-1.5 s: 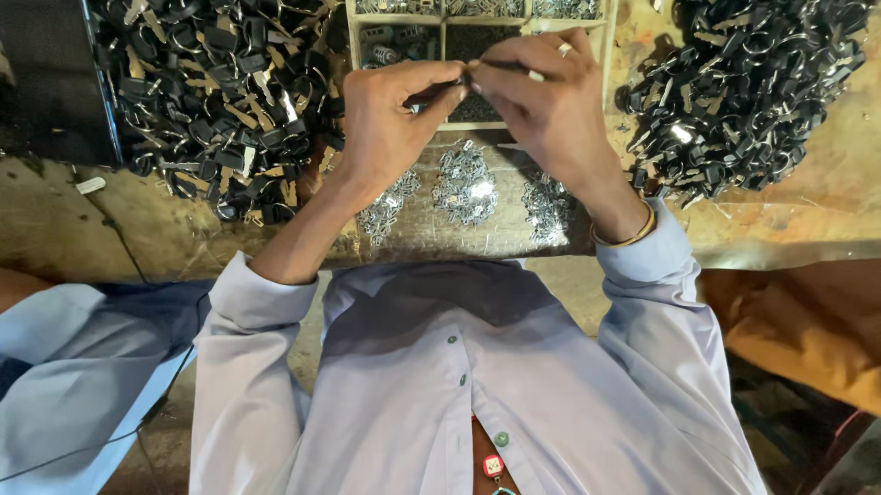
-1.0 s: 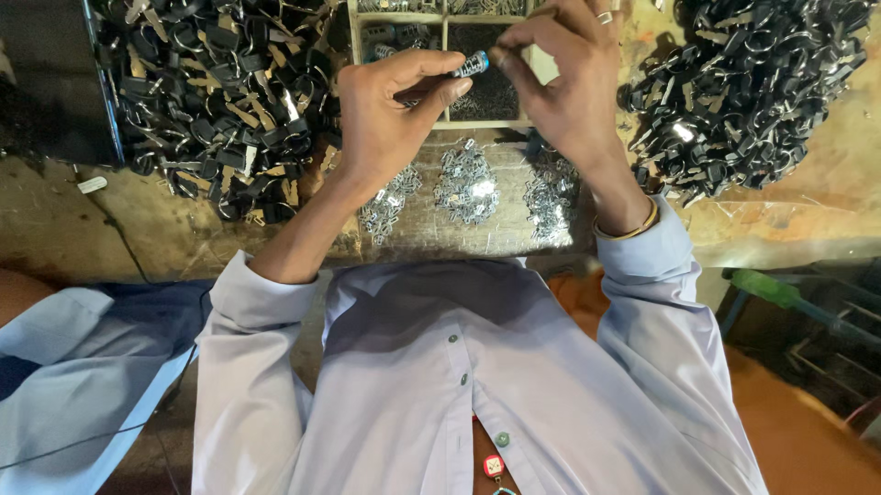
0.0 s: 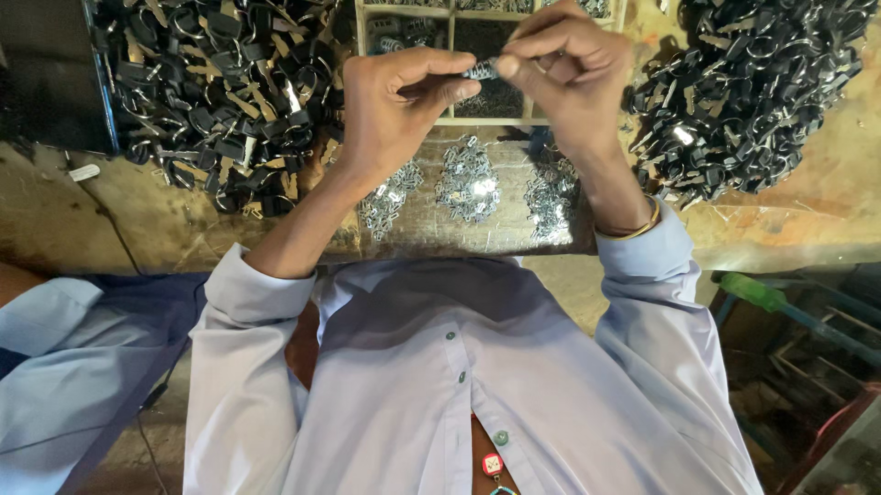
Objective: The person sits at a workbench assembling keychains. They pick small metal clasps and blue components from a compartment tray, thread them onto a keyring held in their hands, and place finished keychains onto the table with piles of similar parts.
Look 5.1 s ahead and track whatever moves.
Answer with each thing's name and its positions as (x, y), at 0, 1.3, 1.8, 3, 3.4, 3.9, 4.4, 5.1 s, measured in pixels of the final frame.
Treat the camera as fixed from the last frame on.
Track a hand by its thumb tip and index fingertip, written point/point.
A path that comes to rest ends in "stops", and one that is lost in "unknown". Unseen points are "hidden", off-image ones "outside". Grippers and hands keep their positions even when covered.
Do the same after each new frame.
lock cylinder with blue end: (479, 70) (478, 71) (489, 65) (488, 64) (485, 65) (489, 77) (452, 225) (467, 241)
left hand: (471, 84)/(470, 57) (475, 83)/(473, 65) (476, 78)/(474, 60) (478, 77)/(480, 58) (477, 76)/(476, 58) (475, 87)/(470, 75) (443, 234)/(434, 219) (461, 256)/(457, 237)
right hand: (499, 63)/(507, 55) (494, 69)/(485, 58) (502, 56)/(506, 42) (508, 61)/(511, 52) (517, 71)/(506, 55) (561, 149)/(566, 134) (508, 218)/(521, 204) (498, 273)/(494, 259)

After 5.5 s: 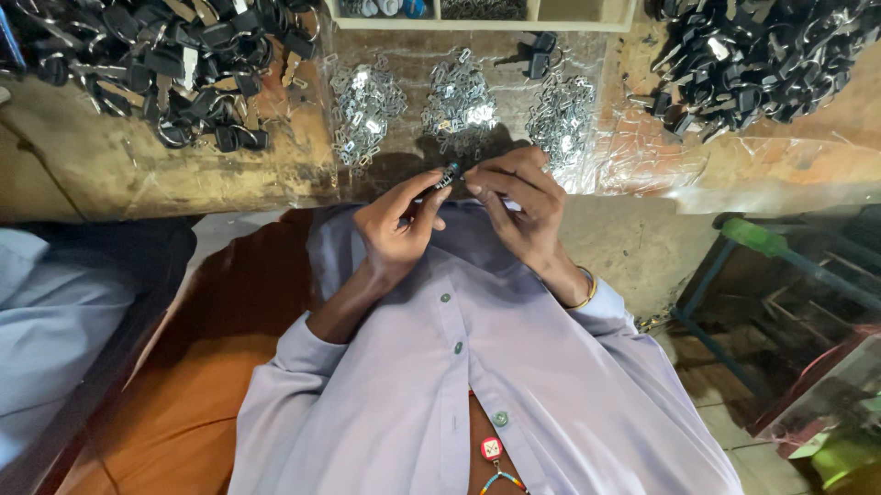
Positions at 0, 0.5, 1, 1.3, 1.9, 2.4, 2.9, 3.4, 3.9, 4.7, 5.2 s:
lock cylinder with blue end: (447, 175) (425, 180) (358, 193) (380, 200) (410, 196) (384, 199) (392, 199) (406, 196) (411, 197) (408, 203) (386, 199)
left hand: (440, 191)/(435, 171) (413, 195)/(411, 177) (355, 208)/(346, 193) (379, 214)/(368, 197) (401, 212)/(395, 194) (379, 213)/(373, 197) (392, 215)/(381, 197) (401, 212)/(394, 192) (399, 211)/(396, 195) (402, 216)/(397, 201) (374, 215)/(373, 198)
right hand: (473, 183)/(475, 177) (444, 189)/(435, 172) (395, 196)/(396, 155) (421, 218)/(417, 214) (422, 205)/(428, 188) (420, 213)/(428, 180) (430, 201)/(438, 179) (441, 208)/(441, 199) (425, 205)/(433, 189) (414, 217)/(413, 205) (420, 195)/(427, 163)

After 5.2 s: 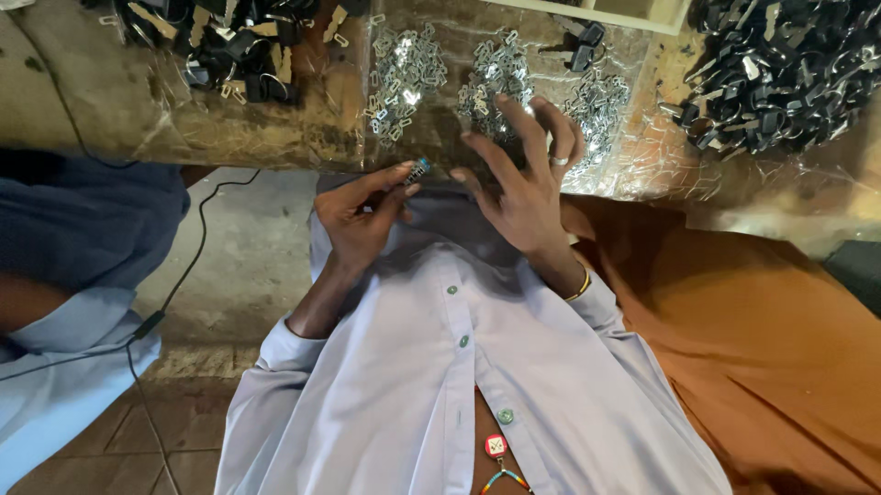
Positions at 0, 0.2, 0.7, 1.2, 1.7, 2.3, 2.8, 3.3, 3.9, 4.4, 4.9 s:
lock cylinder with blue end: (416, 172) (420, 171) (437, 172) (453, 171) (476, 181) (463, 174) (460, 173) (466, 173) (449, 169) (449, 165) (458, 167)
left hand: (401, 188)/(403, 169) (406, 184)/(408, 165) (426, 188)/(425, 169) (443, 189)/(443, 166) (451, 194)/(464, 175) (452, 185)/(451, 168) (448, 185)/(447, 165) (444, 189)/(454, 170) (439, 184)/(441, 162) (441, 182)/(439, 159) (440, 187)/(449, 171)
right hand: (453, 171)/(467, 138) (452, 172)/(470, 130) (488, 195)/(482, 188) (464, 180)/(476, 172) (563, 154)/(581, 135) (523, 207)/(525, 199) (472, 186)/(482, 179) (515, 167)/(521, 156) (509, 194)/(525, 165) (487, 191)/(493, 185) (461, 187)/(475, 167)

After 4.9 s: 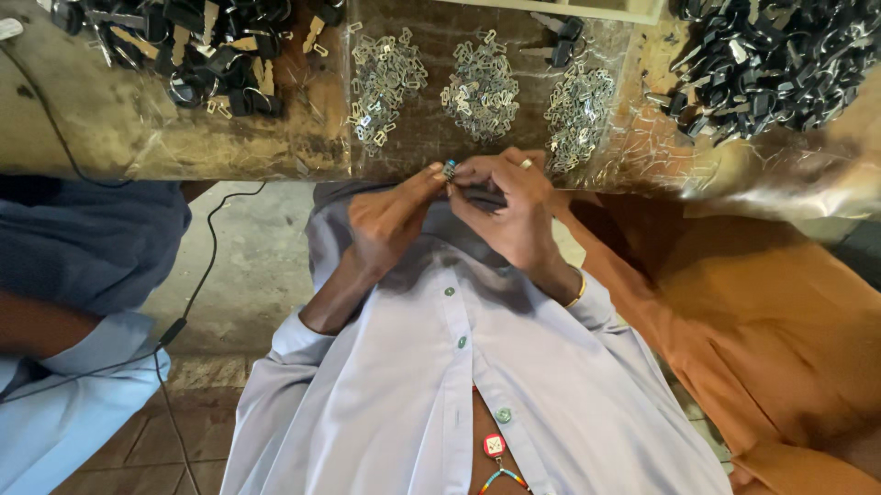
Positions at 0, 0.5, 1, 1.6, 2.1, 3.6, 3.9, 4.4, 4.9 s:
lock cylinder with blue end: (447, 169) (453, 200) (459, 195) (460, 216) (455, 219) hidden hidden hidden hidden
black-headed keys on a ring: (563, 39) (563, 39) (577, 180) (489, 212) (484, 217) hidden hidden hidden hidden
left hand: (431, 189)/(437, 174) (437, 200)/(451, 187) (453, 203)/(448, 190) (457, 222)/(421, 218) (455, 218)/(406, 209) (379, 2)/outside outside outside outside
right hand: (450, 188)/(462, 169) (505, 131)/(513, 95) (559, 186)/(599, 164) (481, 225)/(508, 221) (486, 233)/(496, 228) unknown

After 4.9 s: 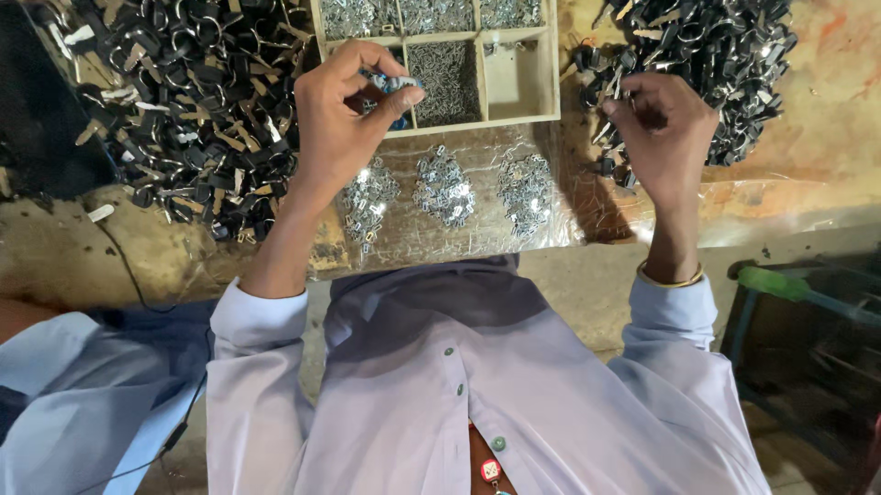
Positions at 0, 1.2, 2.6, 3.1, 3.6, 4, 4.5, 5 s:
lock cylinder with blue end: (398, 85) (421, 69) (421, 65) (421, 71) (419, 72) (417, 75) (421, 66) (422, 63)
black-headed keys on a ring: (622, 99) (491, 139) stops
left hand: (419, 88)/(398, 72) (421, 84)/(413, 54) (421, 81)/(412, 57) (423, 82)/(414, 59) (422, 82)/(413, 62) (422, 83)/(414, 65) (418, 80)/(413, 58) (416, 75)/(411, 48)
right hand: (613, 104)/(628, 90) (461, 85)/(468, 71) (429, 63)/(428, 45) (433, 64)/(429, 57) (431, 67)/(426, 57) (428, 73)/(422, 65) (438, 62)/(426, 47) (445, 50)/(448, 42)

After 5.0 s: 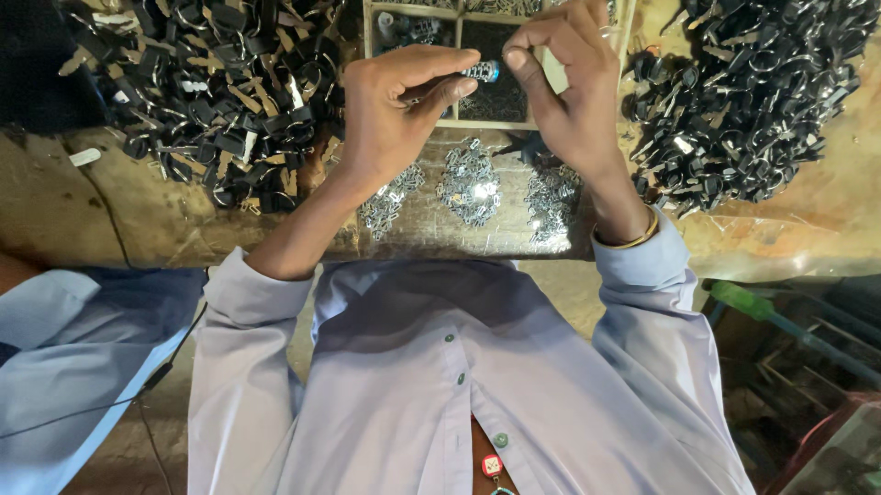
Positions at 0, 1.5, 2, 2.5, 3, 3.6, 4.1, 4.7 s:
lock cylinder with blue end: (480, 71) (479, 75) (479, 72) (477, 75) (477, 75) (476, 71) (408, 177) (393, 263)
left hand: (470, 84)/(472, 53) (468, 88)/(464, 71) (468, 88)/(464, 69) (466, 86)/(463, 73) (466, 89)/(460, 74) (466, 85)/(457, 70) (401, 190)/(384, 170) (392, 273)/(381, 257)
right hand: (506, 57)/(512, 50) (501, 62)/(506, 56) (498, 65)/(495, 57) (506, 55)/(517, 51) (494, 69)/(488, 61) (531, 161)/(541, 152) (427, 258)/(428, 223) (431, 279)/(427, 250)

